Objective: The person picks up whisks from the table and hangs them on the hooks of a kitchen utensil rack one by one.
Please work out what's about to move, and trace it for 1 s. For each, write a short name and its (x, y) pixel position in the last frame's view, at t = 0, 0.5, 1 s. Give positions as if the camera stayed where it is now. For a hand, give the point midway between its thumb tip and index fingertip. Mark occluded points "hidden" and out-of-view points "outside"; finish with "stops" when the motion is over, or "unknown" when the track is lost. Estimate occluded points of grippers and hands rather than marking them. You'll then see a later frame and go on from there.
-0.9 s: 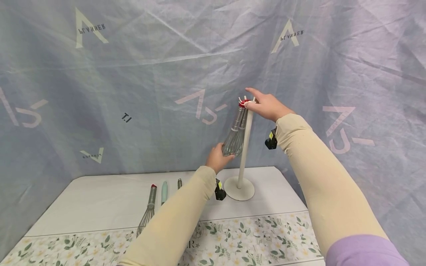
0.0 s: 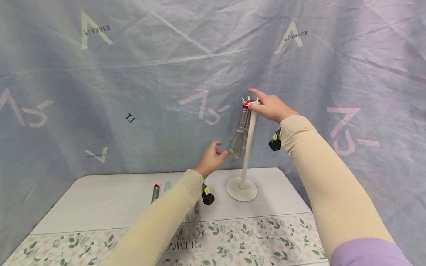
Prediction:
left hand: (225, 147) (198, 150) (168, 165)

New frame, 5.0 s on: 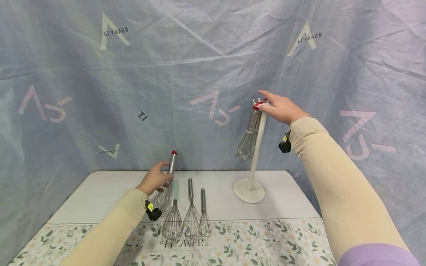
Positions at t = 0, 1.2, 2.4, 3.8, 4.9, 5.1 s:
steel whisk with red cap: (168, 181) (184, 159) (207, 138) (226, 121) (244, 130) (248, 131)
left hand: (172, 169) (189, 148) (214, 128) (234, 117) (245, 132) (248, 134)

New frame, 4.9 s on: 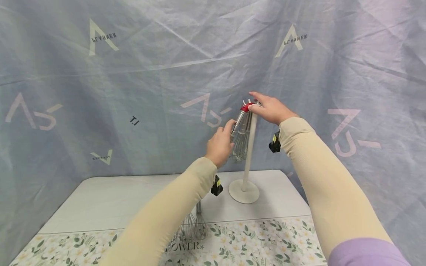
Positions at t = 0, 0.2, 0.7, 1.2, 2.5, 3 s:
steel whisk with red cap: (234, 131) (238, 132) (240, 134) stops
left hand: (236, 133) (239, 135) (238, 143) (239, 147) (194, 153) (173, 169)

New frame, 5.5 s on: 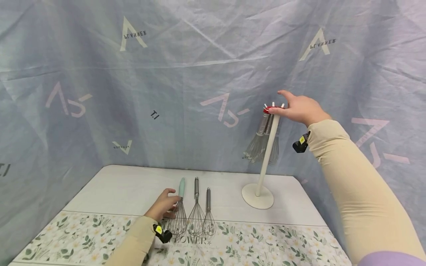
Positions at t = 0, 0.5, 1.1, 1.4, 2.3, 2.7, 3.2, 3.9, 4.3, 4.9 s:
whisk with mint green handle: (180, 207) (180, 207) (182, 207) (181, 207) (181, 207) (181, 206) (179, 198) (180, 183) (182, 170) (189, 162)
left hand: (177, 194) (181, 194) (183, 195) (182, 195) (182, 195) (182, 194) (180, 187) (182, 173) (184, 159) (191, 151)

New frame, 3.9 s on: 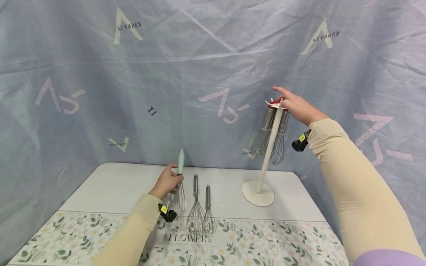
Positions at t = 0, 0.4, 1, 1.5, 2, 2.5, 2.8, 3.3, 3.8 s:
whisk with mint green handle: (179, 182) (181, 168) (188, 160) (196, 150) (206, 143) (215, 138) (223, 137) (234, 134) (243, 134)
left hand: (181, 171) (183, 157) (190, 149) (199, 139) (209, 132) (219, 128) (228, 127) (240, 125) (249, 127)

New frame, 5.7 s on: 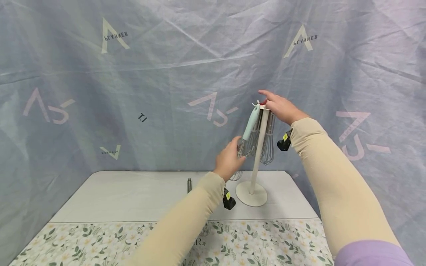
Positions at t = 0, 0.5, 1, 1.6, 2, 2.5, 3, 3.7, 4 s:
left hand: (244, 146) (247, 157) (245, 162) (244, 163) (234, 164) (192, 179) (180, 185) (182, 191) (186, 193)

